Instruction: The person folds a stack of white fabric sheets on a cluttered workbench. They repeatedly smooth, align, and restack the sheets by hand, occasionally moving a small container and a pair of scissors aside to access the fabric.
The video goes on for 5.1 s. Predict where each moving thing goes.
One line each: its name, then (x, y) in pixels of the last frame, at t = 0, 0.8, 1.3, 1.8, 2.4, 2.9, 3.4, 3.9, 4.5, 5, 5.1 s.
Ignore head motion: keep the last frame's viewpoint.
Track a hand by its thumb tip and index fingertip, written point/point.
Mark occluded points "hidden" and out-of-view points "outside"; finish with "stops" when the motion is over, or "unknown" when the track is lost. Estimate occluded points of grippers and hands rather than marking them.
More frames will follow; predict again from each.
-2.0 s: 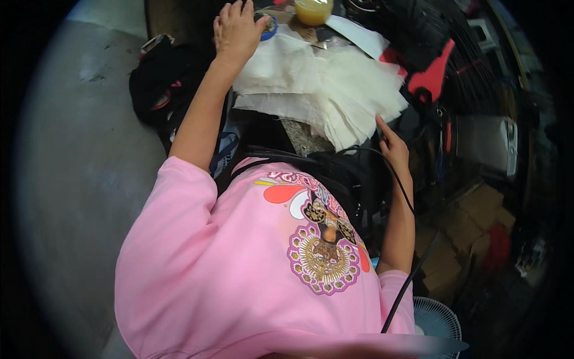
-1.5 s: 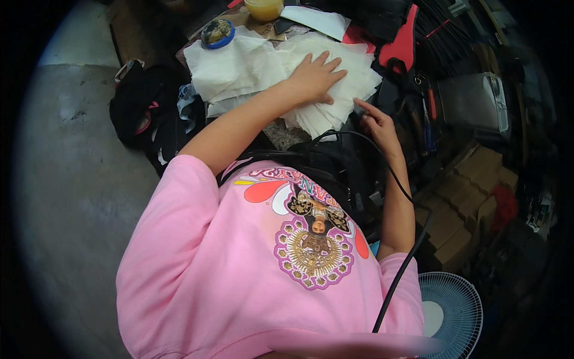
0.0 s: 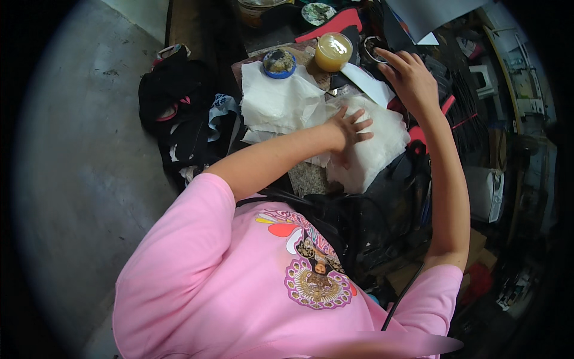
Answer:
left hand: (343, 168)/(370, 135) (342, 168)/(369, 134) (333, 164)/(366, 135) (348, 164)/(365, 131) (361, 135)/(379, 117) (361, 135)/(379, 116) (344, 155)/(371, 130) (348, 148)/(369, 130) stops
right hand: (382, 69)/(377, 52) (389, 78)/(375, 65) (392, 148)/(392, 127) (385, 142)/(387, 122) (386, 146)/(384, 125) (379, 163)/(373, 141) (373, 174)/(367, 151) (361, 191)/(346, 175) (386, 157)/(388, 133) (391, 147)/(387, 129) (395, 149)/(394, 130)

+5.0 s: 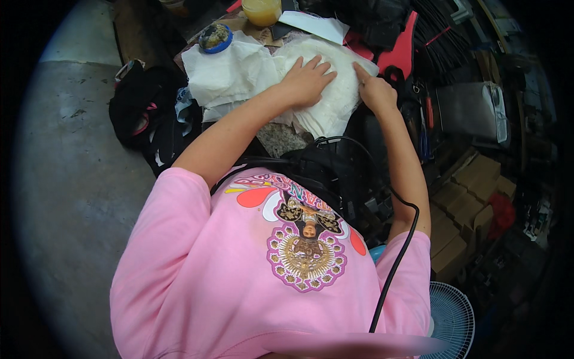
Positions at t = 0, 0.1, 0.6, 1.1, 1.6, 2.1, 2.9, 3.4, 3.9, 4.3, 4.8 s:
white fabric sheet: (330, 83) (330, 83) (330, 83) (331, 82) (236, 52) (241, 64) (340, 72) (305, 51) (166, 51) (166, 69) (150, 73)
white fabric sheet: hidden hidden hidden hidden hidden hidden hidden (353, 64) (332, 17) stops
left hand: (316, 94)/(334, 72) (316, 95)/(334, 72) (320, 79)/(322, 63) (335, 78)/(336, 69) (226, 40)/(239, 13) (235, 43)/(246, 22) (322, 67)/(343, 36) (278, 52)/(297, 21) (150, 38)/(159, 17) (157, 70)/(158, 60) (140, 98)/(139, 80)
right hand: (364, 82)/(355, 64) (370, 82)/(363, 64) (367, 117)/(360, 100) (369, 122)/(372, 111) (377, 121)/(382, 107) (380, 89)/(377, 71) (364, 67)/(382, 43) (380, 78)/(395, 59) (404, 79)/(400, 42) (323, 19)/(301, 8) (220, 44)/(197, 30)

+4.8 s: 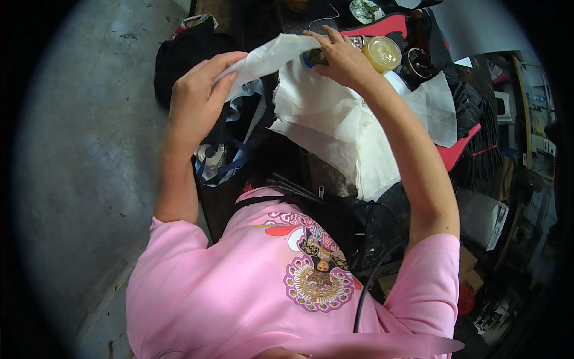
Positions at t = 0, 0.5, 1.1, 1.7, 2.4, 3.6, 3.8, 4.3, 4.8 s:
blue lid with a lumpy weight: (313, 58) (336, 29) (325, 67) stops
white fabric sheet: (267, 58) (316, 84) stops
white fabric sheet: (434, 109) (434, 109) (434, 109) (435, 115) (413, 148) (387, 155) stops
left hand: (235, 73)/(243, 54) (306, 53)/(307, 46) (314, 66)/(319, 52) (411, 105)/(413, 79) (391, 129)/(400, 132) (368, 162)/(394, 151) (369, 166)/(398, 157) (382, 173)/(400, 163) (376, 167)/(397, 144)
right hand: (321, 62)/(309, 35) (332, 36)/(338, 12) (376, 129)/(369, 97) (428, 223)/(436, 208) (424, 230)/(429, 219) (400, 179)/(425, 157) (401, 167)/(422, 142) (405, 157)/(426, 136) (399, 174)/(426, 156)

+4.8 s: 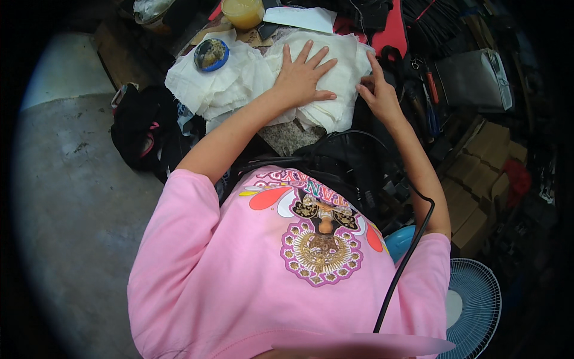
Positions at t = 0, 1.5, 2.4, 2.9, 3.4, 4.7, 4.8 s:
left hand: (332, 96)/(335, 61) (338, 101)/(340, 59) (369, 54)/(357, 51) (134, 63)/(106, 47) (307, 101)/(306, 89) (341, 52)/(341, 26) (340, 52)/(342, 26)
right hand: (358, 86)/(370, 51) (277, 1)/outside (439, 51)/(390, 47) (395, 22)/(367, 29) outside (363, 71)/(359, 50) (362, 70)/(358, 49)

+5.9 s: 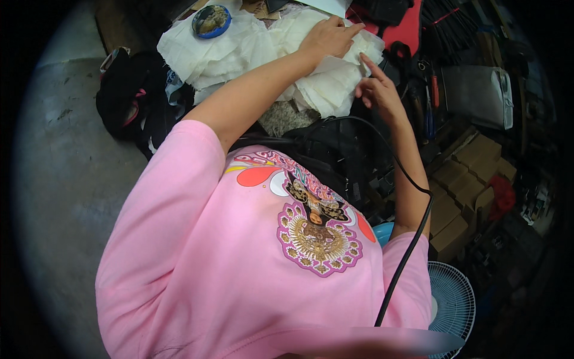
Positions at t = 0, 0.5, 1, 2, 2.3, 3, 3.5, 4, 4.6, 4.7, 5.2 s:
white fabric sheet: (336, 58) (336, 58) (336, 58) (336, 58) (336, 58) (336, 58) (336, 58) (336, 58) (331, 44) (318, 32) (333, 58)
left hand: (351, 42)/(362, 25) (351, 40)/(362, 29) (351, 40)/(360, 28) (350, 41)/(361, 29) (350, 40)/(361, 28) (351, 41)/(360, 24) (351, 41)/(359, 24) (317, 46)/(317, 33) (319, 33)/(337, 12) (296, 22)/outside (299, 55)/(318, 31)
right hand: (364, 81)/(358, 57) (352, 102)/(340, 83) (356, 108)/(330, 94) (361, 104)/(344, 79) (370, 104)/(358, 86) (375, 71)/(364, 46) (369, 117)/(350, 100) (359, 103)/(353, 79) (362, 103)/(355, 78) (363, 103)/(355, 78) (372, 94)/(367, 78)

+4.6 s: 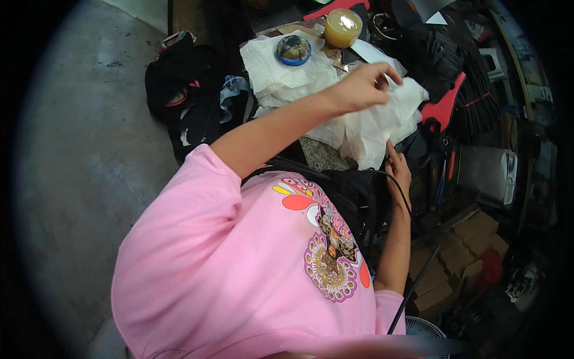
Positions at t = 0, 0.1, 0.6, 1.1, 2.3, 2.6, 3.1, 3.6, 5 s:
blue lid with a lumpy weight: (293, 50) (293, 50) (293, 50) (293, 50) (293, 50) (293, 50) (302, 51) (311, 52) (296, 49)
white fabric sheet: (386, 109) (381, 97) (383, 121) (391, 127) (260, 50) (224, 48) (250, 60) (282, 65) (274, 68)
left hand: (380, 97)/(398, 84) (367, 83)/(387, 68) (359, 110)/(379, 95) (364, 110)/(382, 97) (227, 44)/(230, 14) (194, 45)/(196, 17) (220, 44)/(226, 23) (266, 45)/(268, 37) (333, 102)/(341, 88)
right hand: (389, 164)/(389, 141) (389, 165)/(389, 141) (399, 159)/(399, 144) (420, 155)/(421, 144) (374, 139)/(369, 101) (375, 96)/(355, 66) (290, 61)/(287, 32) (304, 59)/(314, 36) (407, 149)/(411, 135)

